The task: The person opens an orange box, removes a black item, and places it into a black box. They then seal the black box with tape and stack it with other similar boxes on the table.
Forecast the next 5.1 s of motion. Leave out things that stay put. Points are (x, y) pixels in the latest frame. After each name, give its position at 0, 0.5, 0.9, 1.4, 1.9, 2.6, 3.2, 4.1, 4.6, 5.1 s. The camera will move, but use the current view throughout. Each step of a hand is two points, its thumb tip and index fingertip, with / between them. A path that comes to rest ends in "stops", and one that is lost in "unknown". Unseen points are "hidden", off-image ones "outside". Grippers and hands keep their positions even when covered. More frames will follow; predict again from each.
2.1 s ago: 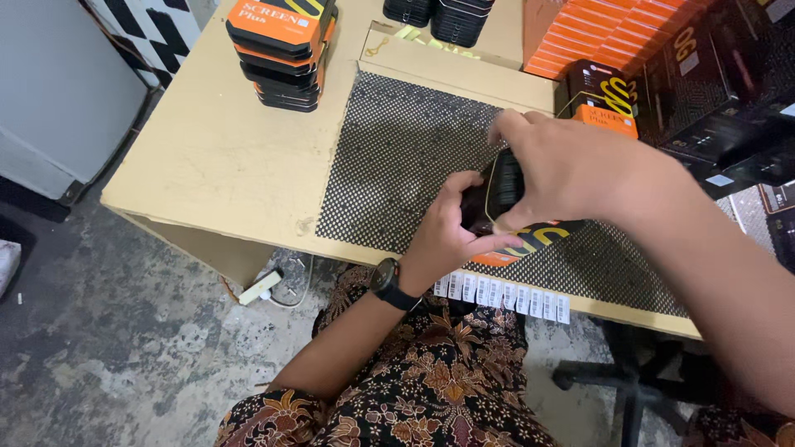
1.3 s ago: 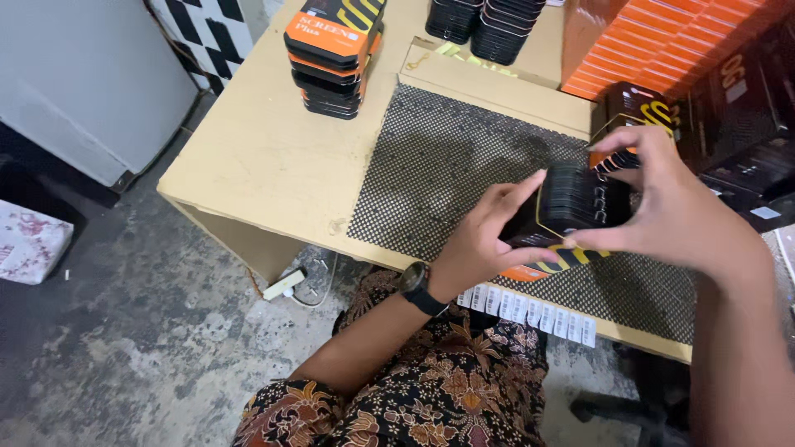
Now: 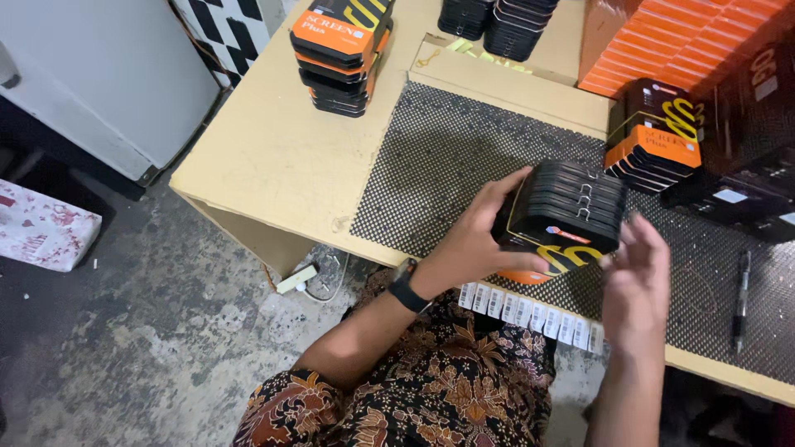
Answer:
rubber-banded bundle of black and orange boxes: (559, 221) (563, 215) (563, 226) (563, 228) (578, 209) (715, 108) (725, 107) (697, 98) stops
stack of Screen Plus boxes with white sticker: (342, 81) (342, 81) (342, 81) (342, 81) (342, 81) (342, 81) (342, 81) (342, 81) (335, 118) (326, 159)
stack of Screen Plus boxes: (342, 31) (342, 31) (342, 31) (342, 31) (342, 31) (342, 31) (342, 31) (342, 31) (340, 61) (343, 114)
left hand: (545, 271)/(528, 172) (532, 254)/(516, 187) (533, 261)/(521, 177) (514, 282)/(514, 193) (546, 240)/(545, 209) (734, 89)/(674, 127) (711, 81)/(651, 121) (253, 20)/(290, 38) (308, 39)/(337, 69) (308, 82)/(332, 105)
right hand: (614, 279)/(641, 228) (547, 268)/(570, 228) (573, 265)/(580, 239) (557, 278)/(573, 244) (595, 256)/(588, 254) (652, 235)/(722, 185) (623, 249)/(675, 196) (425, 69)/(415, 78) (361, 60)/(353, 61) (356, 88)/(333, 120)

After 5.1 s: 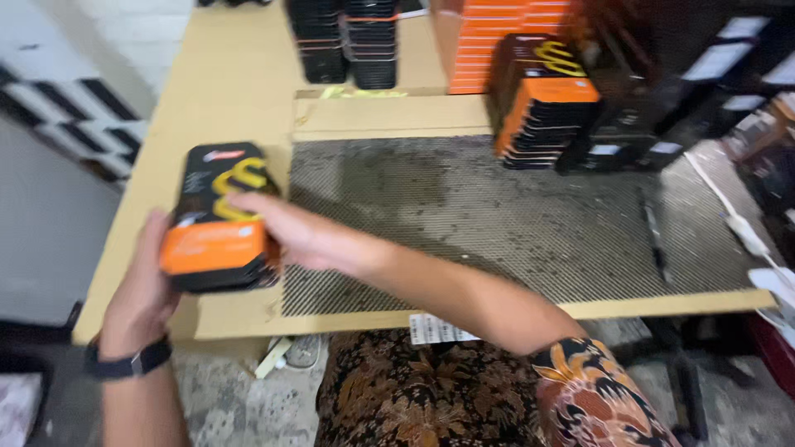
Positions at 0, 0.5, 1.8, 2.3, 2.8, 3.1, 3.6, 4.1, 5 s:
stack of Screen Plus boxes with white sticker: (226, 255) (220, 260) (226, 223) stops
stack of Screen Plus boxes: (220, 211) (258, 198) (472, 205) (467, 203) (480, 199) (484, 200) (469, 187) (473, 190) (345, 184)
left hand: (167, 198)/(211, 203) (159, 189)/(210, 193) (468, 253)/(430, 191) (472, 259)/(419, 186) (421, 195)/(422, 169) (415, 201)/(425, 181) (428, 226)/(419, 199) (468, 258)/(424, 182) (365, 189)/(349, 188)
right hand: (210, 194)/(214, 219) (260, 183)/(258, 197) (479, 241)/(479, 216) (480, 243)/(475, 212) (504, 242)/(510, 222) (518, 248)/(521, 239) (499, 226)/(514, 198) (478, 243)/(483, 218) (370, 191)/(366, 189)

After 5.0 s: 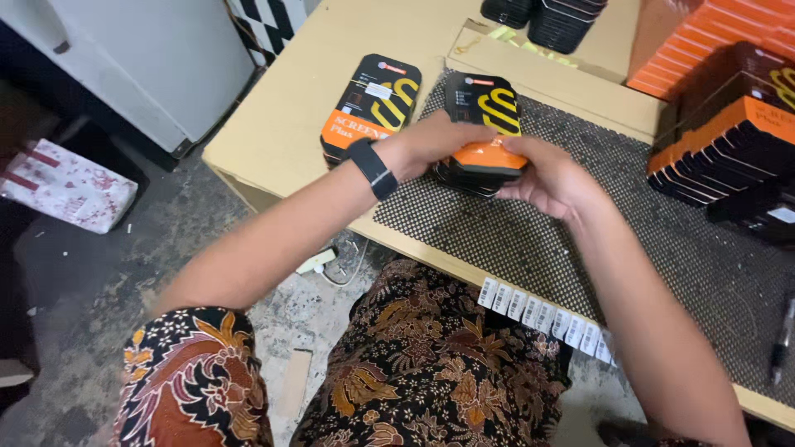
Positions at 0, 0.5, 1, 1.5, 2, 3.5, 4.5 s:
stack of Screen Plus boxes: (482, 130) (455, 135) (429, 133) stops
single black screen box: hidden hidden hidden (427, 129) (612, 180) (720, 313) (608, 249)
orange Screen Plus sleeve: hidden hidden hidden (416, 160) (558, 223) (631, 295) (487, 170)
black box lid with white inner rim: hidden hidden hidden (438, 118) (627, 174) (720, 315) (602, 241)
left hand: (511, 141)/(484, 136) (375, 161)/(327, 90) (355, 161)/(329, 100) (356, 158)/(330, 101) (413, 227)/(406, 189) (622, 335)/(653, 272) (610, 334)/(602, 261)
right hand: (502, 148)/(494, 146) (475, 156)/(474, 144) (428, 154)/(451, 139) (429, 157)/(442, 149) (590, 237)/(611, 243) (687, 346)/(691, 353) (614, 282)/(645, 251)

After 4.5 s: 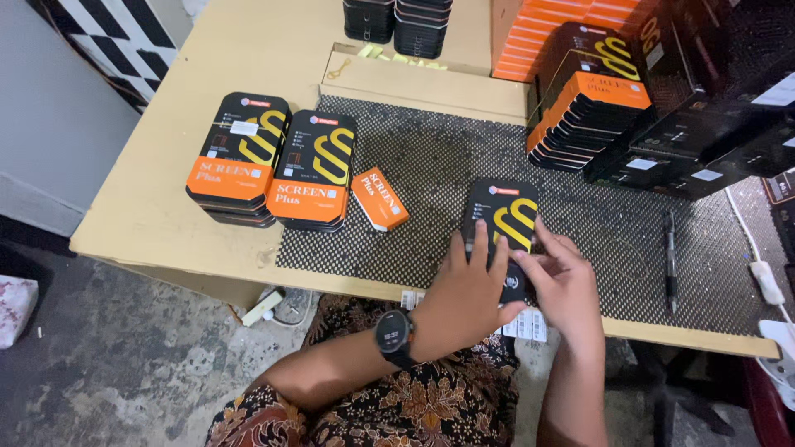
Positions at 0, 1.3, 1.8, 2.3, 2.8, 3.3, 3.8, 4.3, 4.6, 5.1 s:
single black screen box: (499, 236) (474, 242) (483, 248) stops
black box lid with white inner rim: (501, 226) (441, 208) (422, 222) (413, 220) (422, 221) stops
orange and white card: hidden (476, 233) (479, 229) (452, 211) (415, 227) (429, 236) (417, 237) stops
black phone LCD screen: hidden (476, 243) (476, 243) (476, 243) (476, 243) (492, 238) (529, 225) (466, 271) (471, 258) (467, 247)
clear printed protective film: hidden hidden hidden (475, 238) (475, 238) (492, 238) (529, 225) (466, 269) (465, 274) (461, 366)
left hand: (522, 314)/(500, 247) (440, 273)/(450, 222) (426, 284)/(424, 246) (430, 291)/(415, 216) (431, 284)/(432, 252) (430, 288)/(432, 255) (451, 310)/(457, 285) (453, 323)/(462, 316) (455, 335)/(460, 319) (426, 320)/(404, 337)
right hand: (518, 262)/(536, 227) (492, 305)/(502, 258) (487, 237)/(504, 199) (477, 200)/(478, 186) (515, 191)/(510, 192) (522, 170)/(519, 187) (573, 167)/(569, 142) (534, 185)/(532, 185) (483, 272)/(493, 274) (506, 417)/(504, 411)

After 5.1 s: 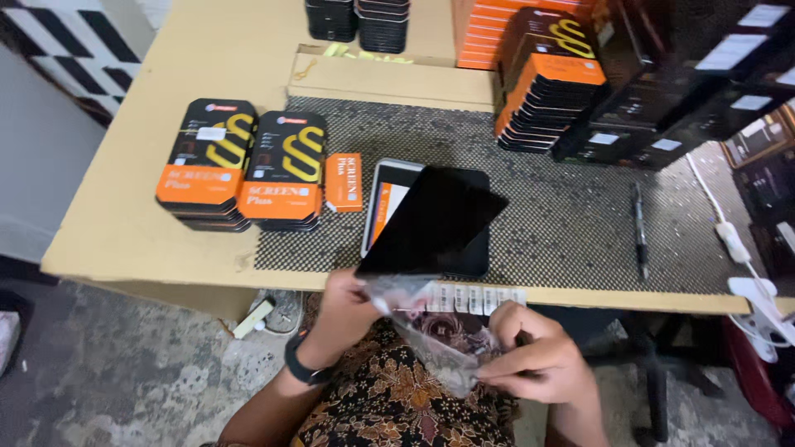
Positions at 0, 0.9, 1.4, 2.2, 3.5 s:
black phone LCD screen: (432, 223) (450, 263) (446, 261) (455, 261) (459, 244)
clear printed protective film: (432, 335) (451, 324) (445, 317) (455, 263) (457, 233)
left hand: (404, 302)/(384, 321) (391, 290)/(400, 259) (384, 282)/(391, 248) (394, 280)/(401, 257) (408, 226)/(424, 219)
right hand: (485, 385)/(481, 378) (555, 344)/(551, 339) (551, 342)/(544, 333) (565, 276)/(564, 273) (579, 220)/(579, 225)

